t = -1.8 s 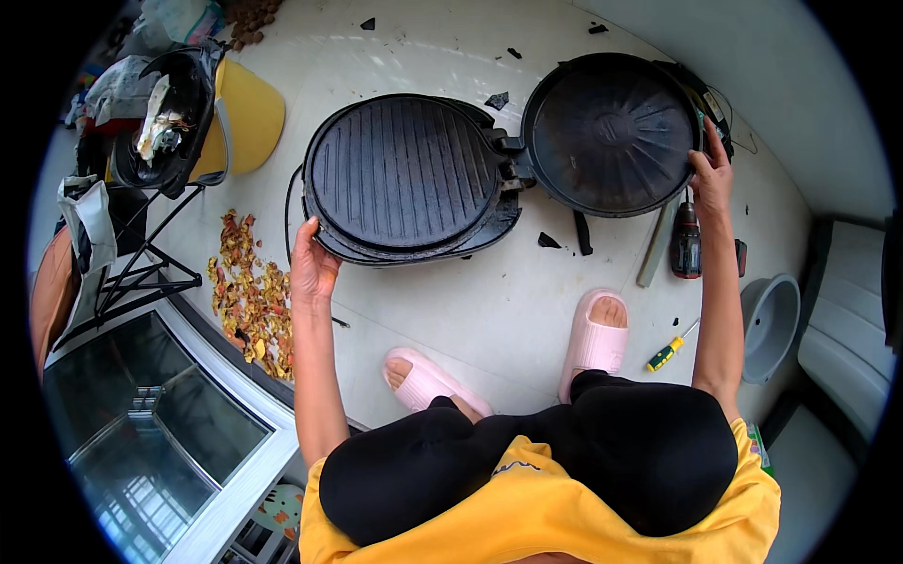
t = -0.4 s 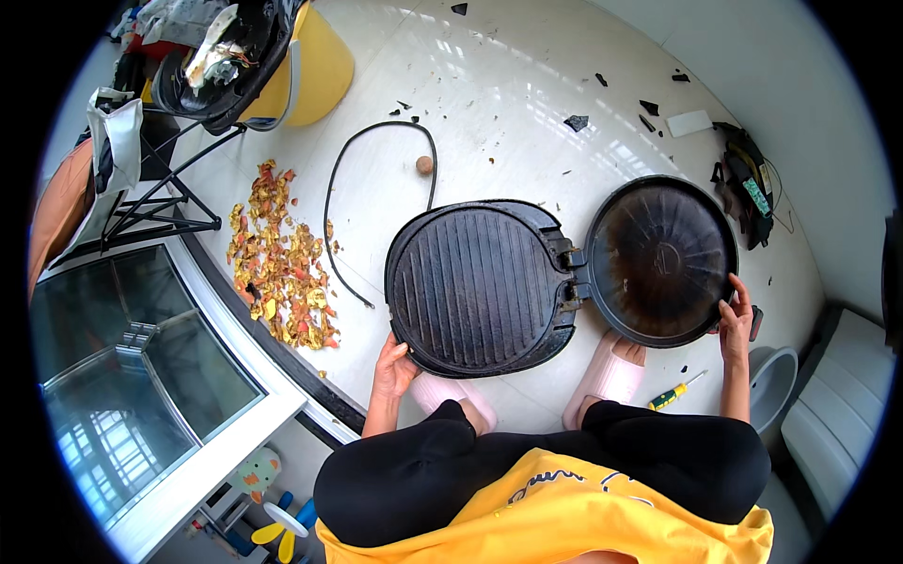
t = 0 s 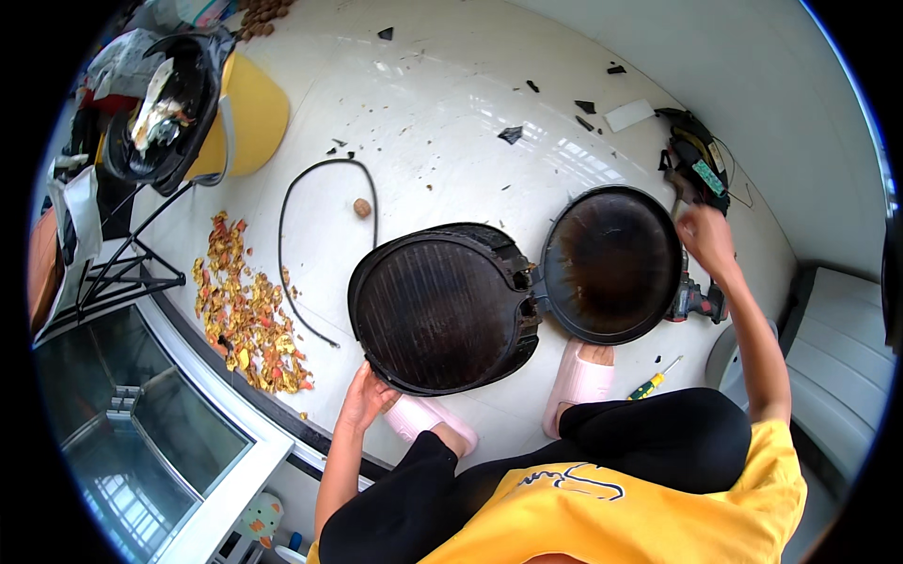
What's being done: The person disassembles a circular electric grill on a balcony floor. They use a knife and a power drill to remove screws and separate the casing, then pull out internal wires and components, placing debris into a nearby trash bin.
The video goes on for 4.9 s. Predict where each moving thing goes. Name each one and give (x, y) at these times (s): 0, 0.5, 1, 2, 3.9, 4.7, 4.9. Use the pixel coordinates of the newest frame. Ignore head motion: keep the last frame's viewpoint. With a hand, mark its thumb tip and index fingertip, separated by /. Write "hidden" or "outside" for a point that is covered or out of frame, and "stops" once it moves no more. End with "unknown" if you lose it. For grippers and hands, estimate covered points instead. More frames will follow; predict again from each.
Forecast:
bunch of black plastic shards: (586, 113) (587, 115) (493, 187) (479, 178) (141, 121) (96, 210) (147, 162)
large black plastic shard: (511, 135) (511, 135) (511, 135) (477, 180) (144, 122) hidden hidden
left hand: (366, 362)/(387, 358) (407, 295)/(411, 291) (476, 170)/(495, 167) (452, 164)/(479, 156) (123, 117)/(134, 101) (79, 199)/(88, 187) (133, 149)/(142, 141)
right hand: (679, 225)/(683, 220) (586, 130)/(588, 104) (538, 138)/(538, 124) (535, 92)/(541, 79) (637, 122)/(627, 112) (458, 93)/(451, 94) (315, 116)/(322, 120)

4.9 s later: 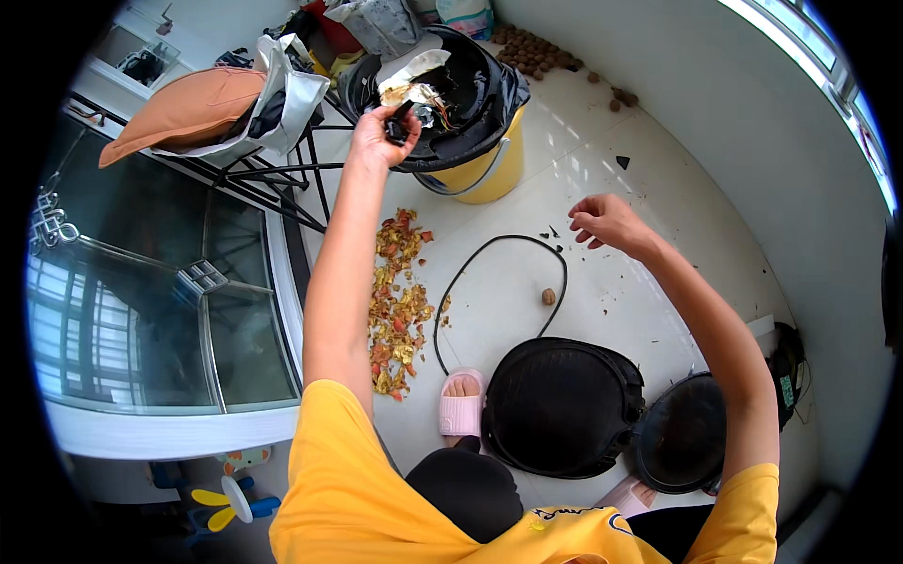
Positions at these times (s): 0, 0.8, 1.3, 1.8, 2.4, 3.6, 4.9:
broken black grill casing with foil and wires: (430, 96) (426, 101) (428, 94) (409, 90) (421, 91) (427, 95) (427, 95)
left hand: (394, 107)/(405, 107) (351, 94)/(327, 100) (363, 72)/(364, 79) (354, 85)/(357, 93) (345, 99)/(358, 94) (541, 233)/(543, 221) (540, 234)/(543, 230)
right hand: (577, 215)/(575, 218) (507, 146)/(518, 163) (502, 142)/(510, 159) (491, 145)/(497, 164) (537, 151)/(546, 165) (495, 101)/(513, 100) (574, 245)/(577, 242)

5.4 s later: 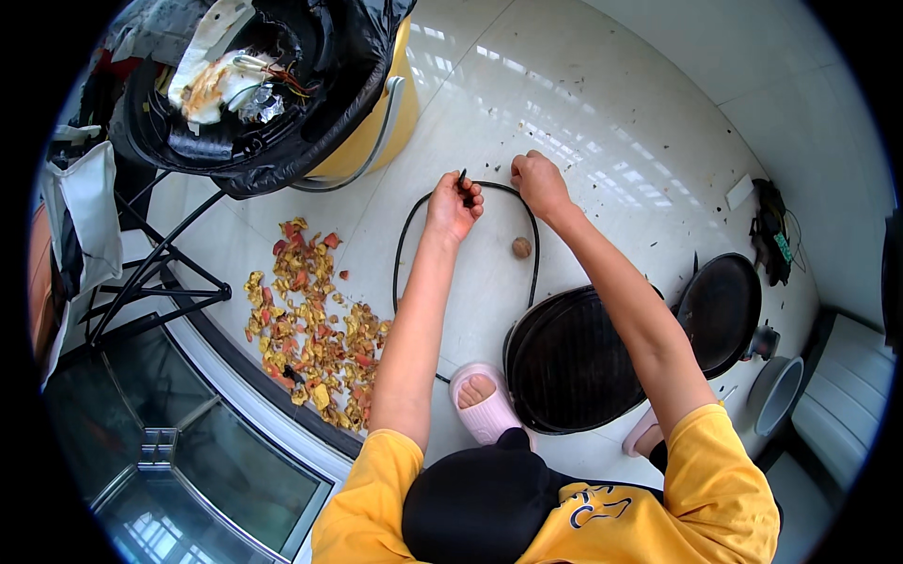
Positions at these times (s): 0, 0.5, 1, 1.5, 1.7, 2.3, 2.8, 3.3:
bunch of small black plastic bits: (466, 190) (466, 199) (411, 149) hidden hidden hidden hidden hidden
left hand: (459, 180)/(468, 184) (461, 186)/(469, 183) (386, 131)/(401, 128) (245, 67)/(284, 43) (523, 38)/(559, 54) (808, 294)/(806, 268) (786, 321)/(794, 272) (771, 341)/(779, 287)
right hand: (520, 177)/(519, 175) (509, 170)/(506, 162) (538, 170)/(531, 161) (673, 219)/(660, 211) (764, 259)/(748, 252) (762, 216)/(753, 208) (705, 188)/(692, 180) (699, 207)/(682, 209)

